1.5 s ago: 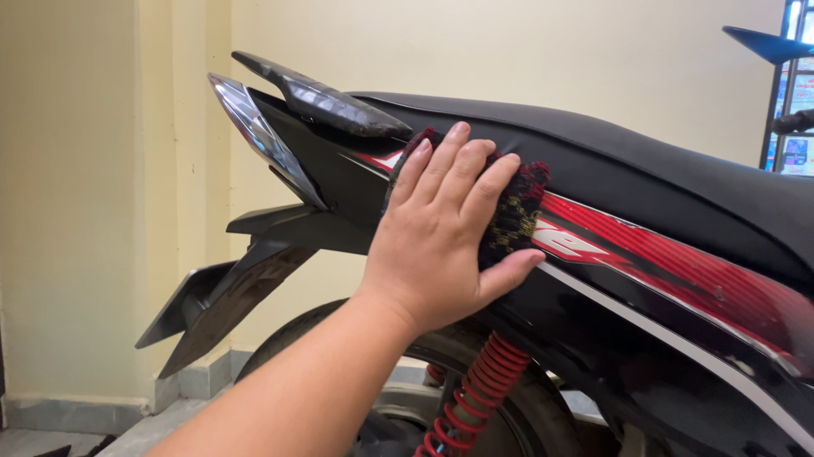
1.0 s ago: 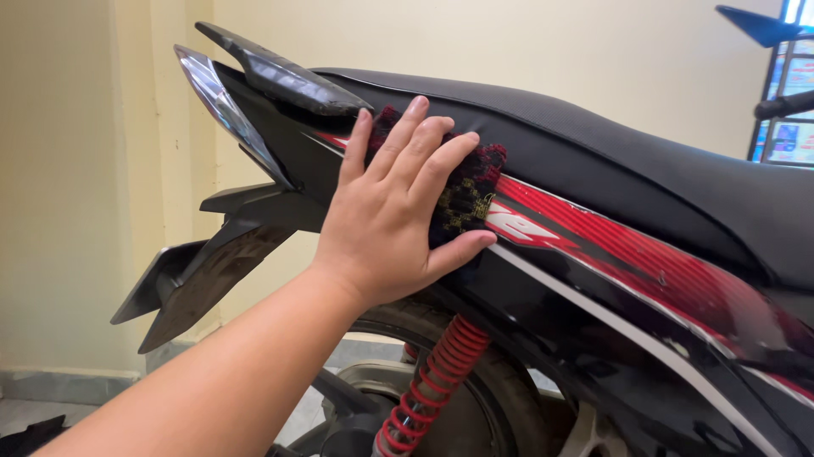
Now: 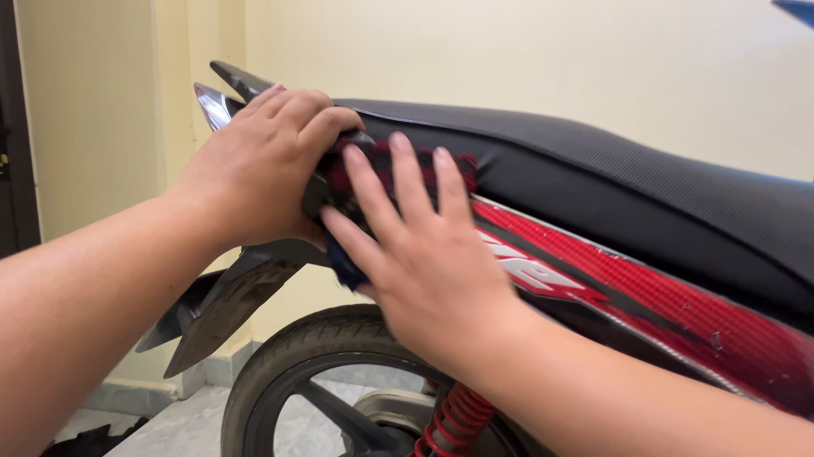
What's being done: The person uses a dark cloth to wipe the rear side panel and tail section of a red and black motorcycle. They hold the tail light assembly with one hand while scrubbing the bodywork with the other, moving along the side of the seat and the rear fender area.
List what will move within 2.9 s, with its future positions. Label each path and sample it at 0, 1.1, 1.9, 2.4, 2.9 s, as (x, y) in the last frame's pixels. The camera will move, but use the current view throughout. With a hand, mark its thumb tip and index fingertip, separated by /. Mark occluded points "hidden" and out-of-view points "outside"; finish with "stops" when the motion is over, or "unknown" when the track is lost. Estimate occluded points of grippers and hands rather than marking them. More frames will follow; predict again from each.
dark multicolored cloth: (397, 209) (375, 220) (472, 305) (476, 302) (482, 295)
left hand: (323, 251)/(356, 130) (321, 230)/(346, 128) (317, 268)/(338, 123) stops
right hand: (366, 302)/(333, 219) (362, 283)/(312, 234) (483, 383)/(391, 316) (475, 378)/(392, 305) (485, 361)/(400, 296)

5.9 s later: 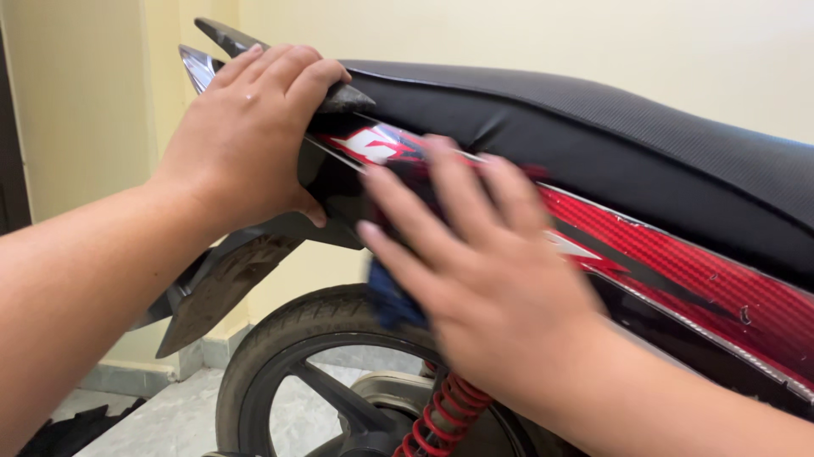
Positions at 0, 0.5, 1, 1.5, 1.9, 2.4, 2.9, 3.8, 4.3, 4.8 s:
dark multicolored cloth: (448, 234) (451, 223) (451, 213) (443, 224) (504, 296) (522, 274) (525, 257) (512, 248) (476, 299) (519, 259)
left hand: (317, 224)/(342, 84) (319, 239)/(342, 88) (324, 240)/(347, 88) (325, 243)/(347, 90) (327, 245)/(349, 89) (332, 244)/(353, 88) (331, 241)/(349, 90) (341, 244)/(360, 87) stops
right hand: (446, 294)/(375, 239) (427, 278)/(373, 218) (434, 266)/(375, 208) (421, 275)/(366, 219) (491, 347)/(423, 294) (527, 322)/(444, 268) (525, 337)/(445, 257) (526, 317)/(440, 256) (464, 357)/(416, 315) (530, 312)/(454, 271)

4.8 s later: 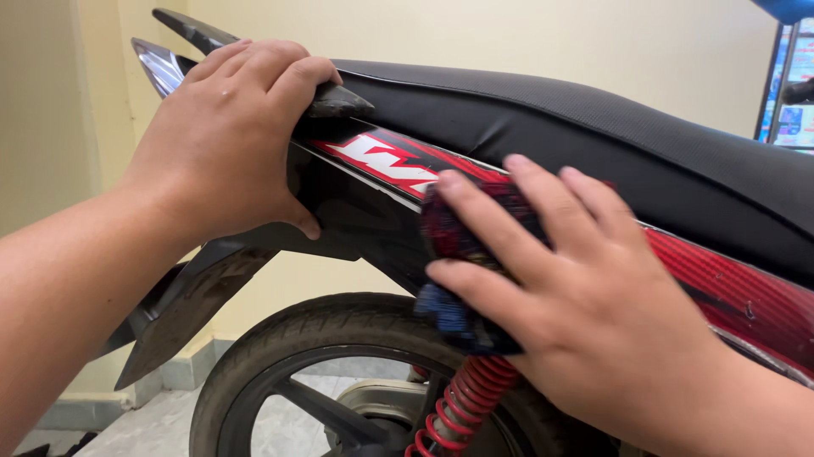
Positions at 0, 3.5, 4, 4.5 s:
dark multicolored cloth: (509, 259) (532, 254) (536, 259) (544, 264)
left hand: (314, 249)/(330, 83) (241, 395)/(309, 208) (324, 283)/(401, 104) (336, 273)/(340, 87)
right hand: (522, 312)/(443, 275) (547, 301)/(474, 283) (558, 310)/(478, 286) (568, 333)/(482, 232)

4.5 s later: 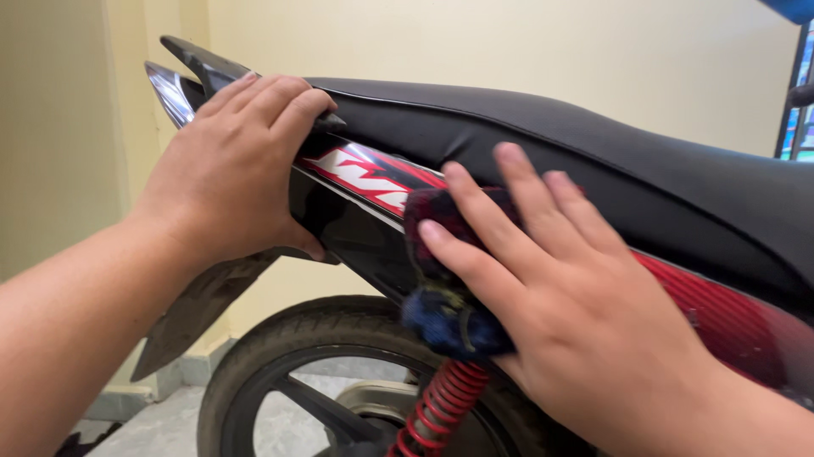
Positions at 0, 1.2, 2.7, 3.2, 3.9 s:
dark multicolored cloth: (486, 267) (400, 218) (401, 204) (455, 224) (398, 196)
left hand: (326, 272)/(328, 112) (318, 245)/(331, 112) (322, 260)/(325, 104) (321, 271)/(329, 101) (323, 260)/(329, 104)
right hand: (510, 327)/(429, 238) (387, 248)/(345, 175) (395, 241)/(353, 147) (435, 306)/(409, 159) (378, 259)/(345, 153)

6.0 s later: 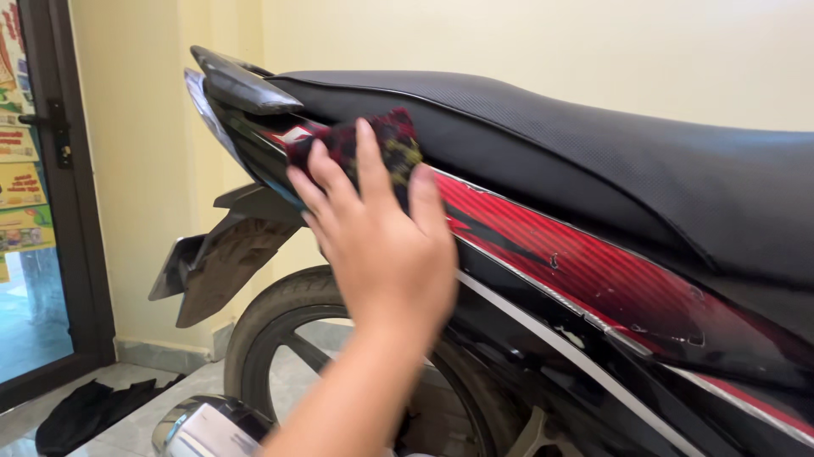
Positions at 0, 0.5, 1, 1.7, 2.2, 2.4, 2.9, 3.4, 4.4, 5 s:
dark multicolored cloth: (359, 171) (390, 175) (333, 157) (390, 240) (365, 237) (288, 151) (284, 150) (307, 188) (370, 217) (298, 164)
left hand: (426, 179)/(366, 133) (447, 199)/(410, 129) (398, 169)/(322, 110) (468, 260)/(383, 190) (437, 250)/(355, 185) (353, 161)/(303, 112) (337, 166)/(286, 128) (364, 199)/(282, 174) (444, 232)/(382, 161) (361, 182)/(312, 127)

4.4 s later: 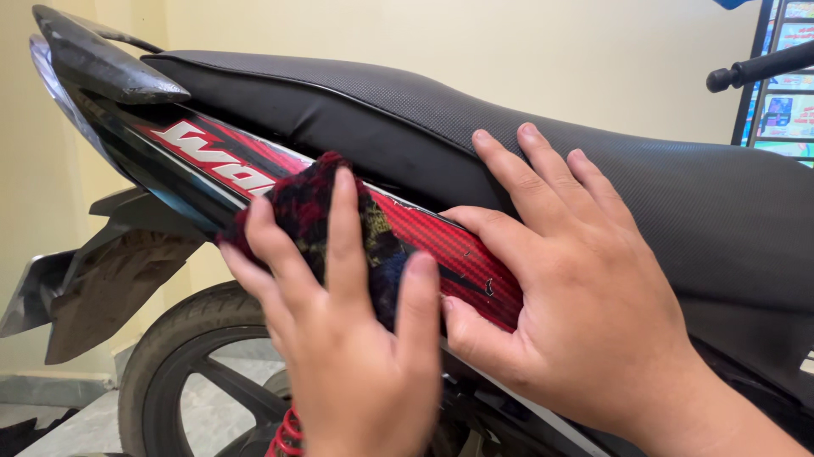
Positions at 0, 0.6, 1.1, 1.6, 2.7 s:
dark multicolored cloth: (320, 236) (229, 172) (217, 167) (211, 164) (307, 245)
left hand: (405, 251)/(332, 172) (308, 193)/(246, 128) (295, 177)/(203, 129) (259, 168)/(181, 130) (372, 239)/(286, 174)
right hand: (457, 316)/(450, 230) (456, 313)/(451, 228) (457, 312)/(452, 228) (473, 294)/(454, 227) (485, 281)/(454, 224)

